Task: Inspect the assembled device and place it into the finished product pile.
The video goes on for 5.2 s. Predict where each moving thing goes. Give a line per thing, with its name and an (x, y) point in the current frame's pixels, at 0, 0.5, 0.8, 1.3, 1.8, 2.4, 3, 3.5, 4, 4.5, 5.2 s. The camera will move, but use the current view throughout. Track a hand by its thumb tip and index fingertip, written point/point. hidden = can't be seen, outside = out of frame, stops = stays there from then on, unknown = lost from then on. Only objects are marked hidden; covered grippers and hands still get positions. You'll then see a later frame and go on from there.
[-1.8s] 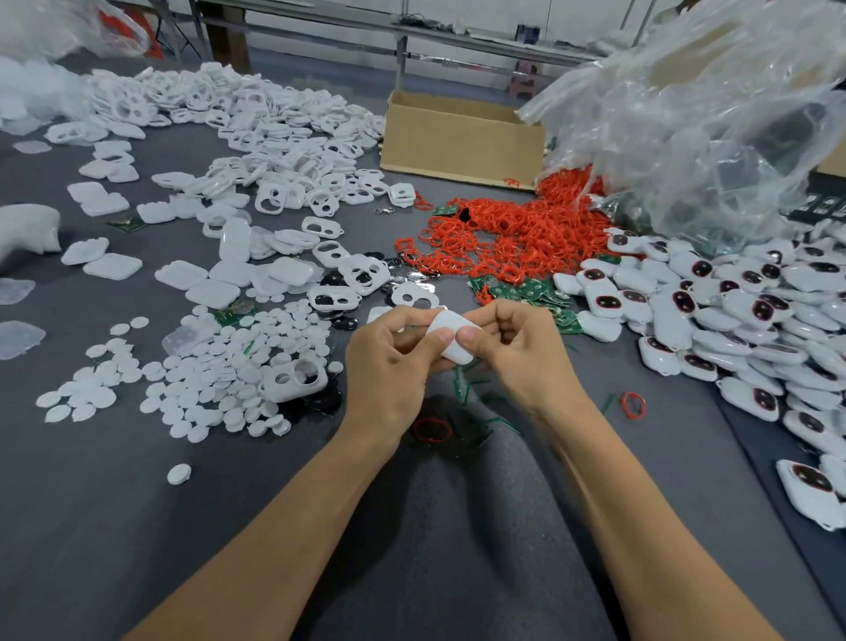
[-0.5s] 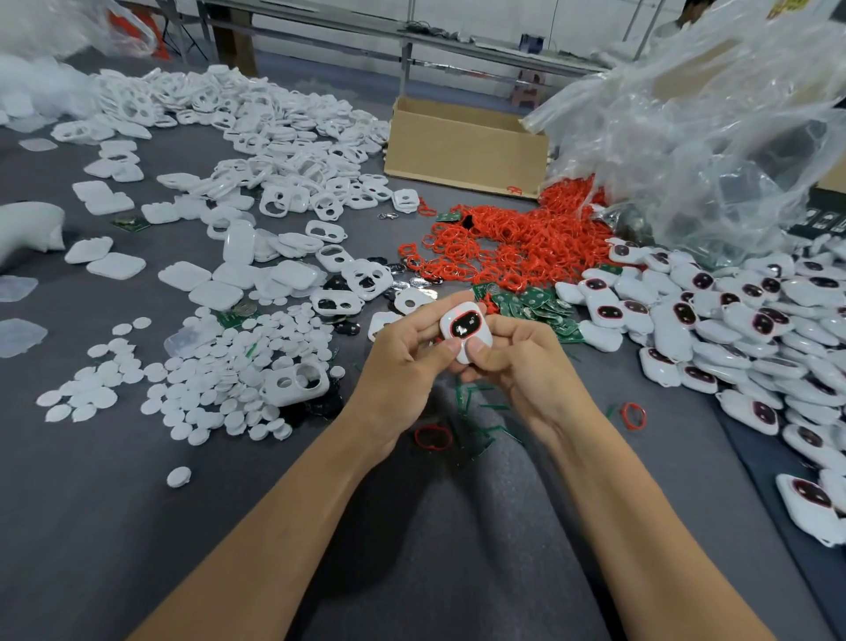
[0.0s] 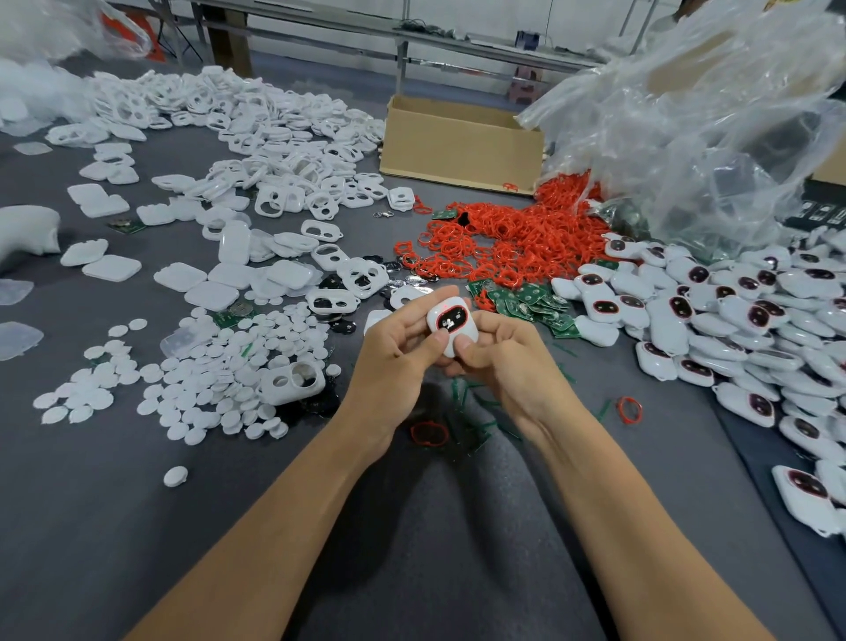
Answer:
white device with red-rimmed black window: (452, 325) (437, 319) (420, 350) (429, 331) (430, 327) (415, 343) (448, 329) (437, 321) (443, 333) (443, 321) (431, 347)
left hand: (448, 328)/(461, 291) (417, 311)/(428, 292) (359, 285)/(371, 273) (363, 287)/(393, 291) (360, 283)/(392, 289) (373, 287)/(402, 290) (422, 321)/(438, 302) (408, 319)/(419, 316) (368, 293)/(389, 288) (367, 291)/(387, 286) (349, 289)/(383, 286)
right hand: (450, 345)/(435, 332) (420, 340)/(432, 307) (401, 356)/(425, 341) (407, 354)/(425, 325) (404, 350)/(418, 334) (403, 359)/(414, 339) (447, 348)/(430, 338) (432, 338)/(436, 301) (411, 333)/(428, 308) (408, 336)/(430, 309) (410, 349)/(419, 314)

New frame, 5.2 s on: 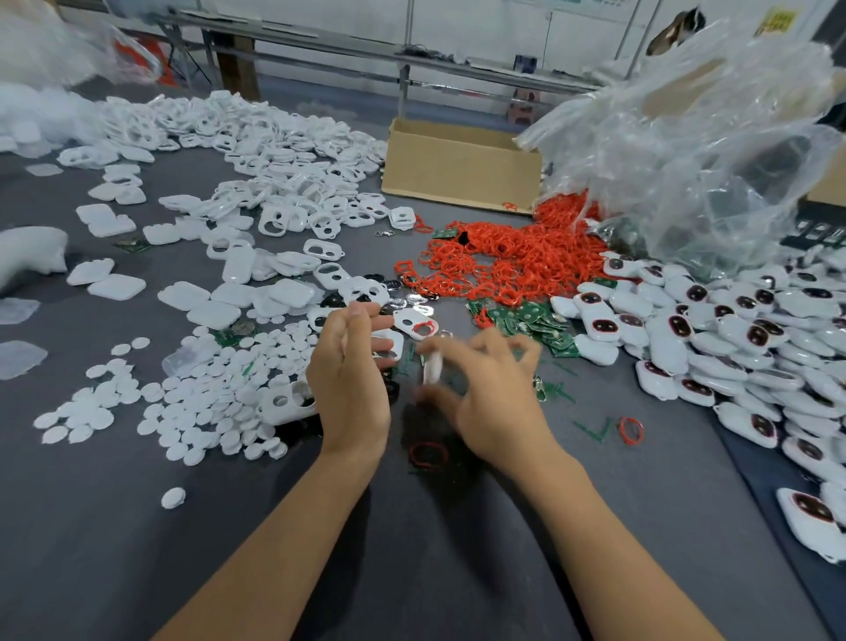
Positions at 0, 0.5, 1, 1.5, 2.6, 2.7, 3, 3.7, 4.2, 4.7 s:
white device with red-rimmed black window: (431, 367) (459, 329) (431, 382) (430, 382) (449, 338) (450, 339) (457, 351) (458, 340) (436, 329) (435, 356)
left hand: (350, 310)/(384, 306) (389, 332)/(415, 321) (381, 324)/(403, 314) (380, 320)/(400, 314) (404, 340)/(428, 324) (407, 342)/(430, 324) (415, 350)/(440, 334) (471, 354)/(468, 314) (439, 327)/(452, 309) (467, 348)/(456, 310)
right hand: (410, 369)/(419, 334) (452, 345)/(454, 308) (409, 382)/(400, 346) (415, 416)/(406, 368) (452, 356)/(458, 324) (455, 356)/(459, 325) (463, 372)/(445, 342) (457, 358)/(436, 336) (440, 348)/(420, 334) (417, 398)/(423, 367)

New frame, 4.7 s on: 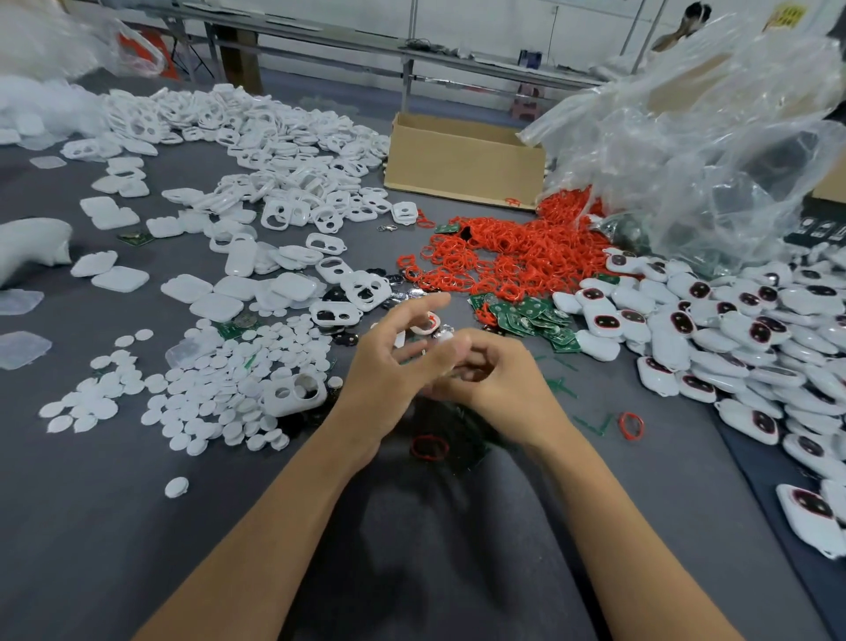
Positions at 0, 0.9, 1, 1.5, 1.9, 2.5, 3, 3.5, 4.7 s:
white device with red-rimmed black window: (436, 349) (436, 370) (451, 344) (419, 373) (421, 365) (438, 345) (451, 348) (446, 342) (436, 348)
left hand: (467, 341)/(457, 304) (370, 290)/(416, 299) (370, 288)/(415, 299) (372, 291)/(415, 302) (399, 315)/(426, 312) (420, 334)/(443, 316) (434, 338)/(459, 319) (430, 332)/(455, 317) (434, 344)/(441, 324)
right hand: (418, 391)/(424, 361) (407, 383)/(426, 374) (411, 365)/(425, 354) (395, 377)/(431, 385) (390, 384)/(421, 386) (432, 363)/(426, 351) (448, 365)/(433, 353) (439, 360)/(421, 346) (429, 363)/(418, 354)

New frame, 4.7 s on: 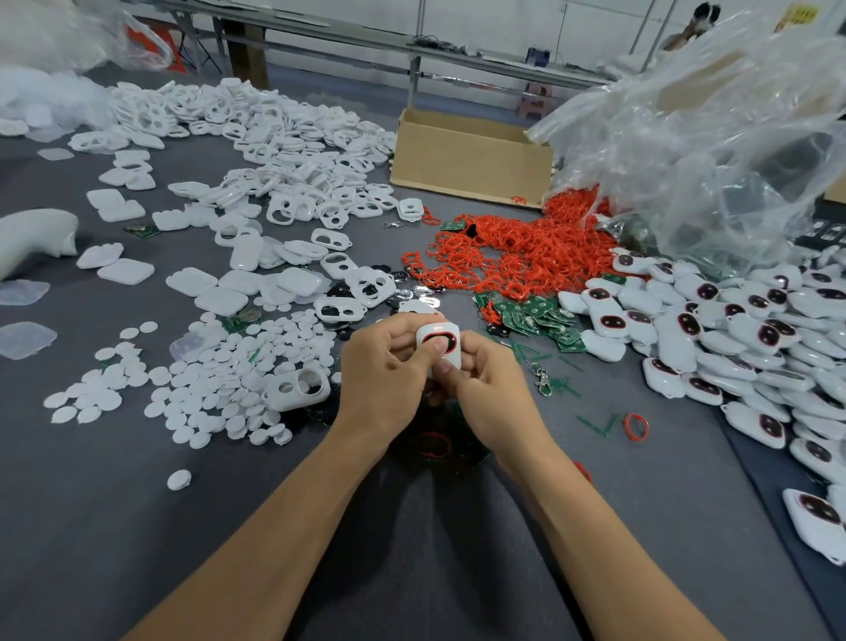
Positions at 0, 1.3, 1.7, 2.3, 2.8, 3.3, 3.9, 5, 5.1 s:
white device with red-rimmed black window: (440, 345) (436, 332) (438, 342) (437, 343) (434, 340) (443, 327) (448, 353) (453, 345) (445, 345)
left hand: (438, 341)/(446, 321) (431, 321)/(435, 311) (435, 337)/(437, 313) (433, 336)/(437, 315) (433, 331)/(437, 311) (443, 320)/(449, 299) (429, 299)/(430, 279) (438, 340)/(448, 316) (431, 338)/(440, 316)
right hand: (432, 360)/(422, 351) (418, 355)/(431, 328) (435, 362)/(430, 341) (433, 361)/(431, 344) (431, 359)/(431, 343) (434, 342)/(429, 336) (422, 371)/(435, 335) (433, 353)/(437, 347) (437, 363)/(428, 344)

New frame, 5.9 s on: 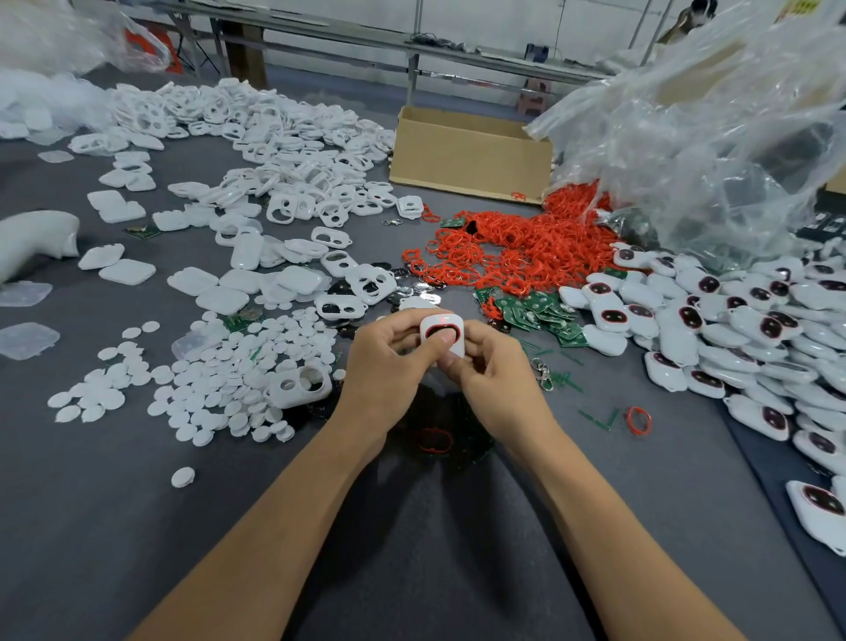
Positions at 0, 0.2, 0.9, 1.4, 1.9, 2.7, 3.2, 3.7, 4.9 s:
white device with red-rimmed black window: (443, 337) (448, 340) (434, 323) (475, 306) (438, 332) (464, 344) (446, 347) (449, 342) (447, 315)
left hand: (449, 338)/(455, 312) (451, 339)/(456, 314) (419, 312)/(426, 312) (370, 298)/(391, 287) (388, 307)/(407, 299) (450, 337)/(455, 316) (439, 337)/(437, 319) (441, 335)/(438, 314) (444, 322)/(442, 298)
right hand: (440, 355)/(429, 336) (445, 357)/(430, 344) (430, 347)/(446, 304) (459, 318)/(469, 290) (433, 347)/(435, 311) (467, 365)/(448, 333) (449, 357)/(433, 334) (452, 355)/(438, 332) (457, 328)/(452, 293)

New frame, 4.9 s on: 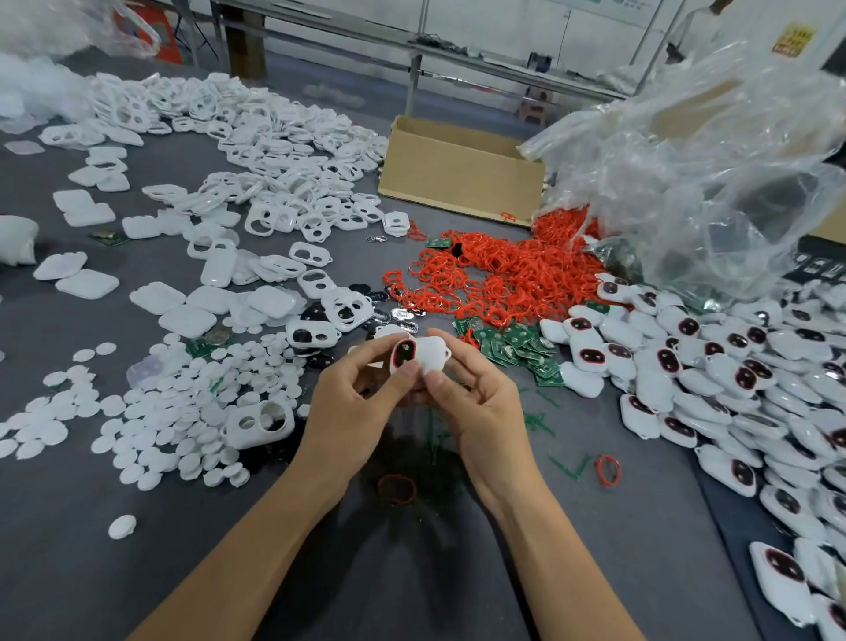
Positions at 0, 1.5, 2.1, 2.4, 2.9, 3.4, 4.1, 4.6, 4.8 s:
white device with red-rimmed black window: (419, 357) (431, 378) (363, 363) (378, 383) (379, 385) (388, 392) (398, 403) (404, 410) (404, 411)
thin green circuit board strip: hidden hidden hidden (427, 395) (434, 362) (405, 364) (402, 371) (410, 383) (411, 385)
left hand: (416, 364)/(415, 337) (440, 387)/(449, 356) (344, 318)/(392, 350) (377, 340)/(400, 392) (376, 336)/(409, 392) (381, 337)/(414, 398) (383, 342)/(417, 410) (390, 346)/(419, 422) (395, 345)/(419, 425)
right hand: (427, 374)/(426, 333) (438, 392)/(438, 358) (487, 384)/(453, 372) (444, 399)/(423, 397) (448, 368)/(436, 363) (422, 364)/(414, 360) (431, 376)/(415, 378) (438, 384)/(417, 388) (438, 380)/(416, 388)

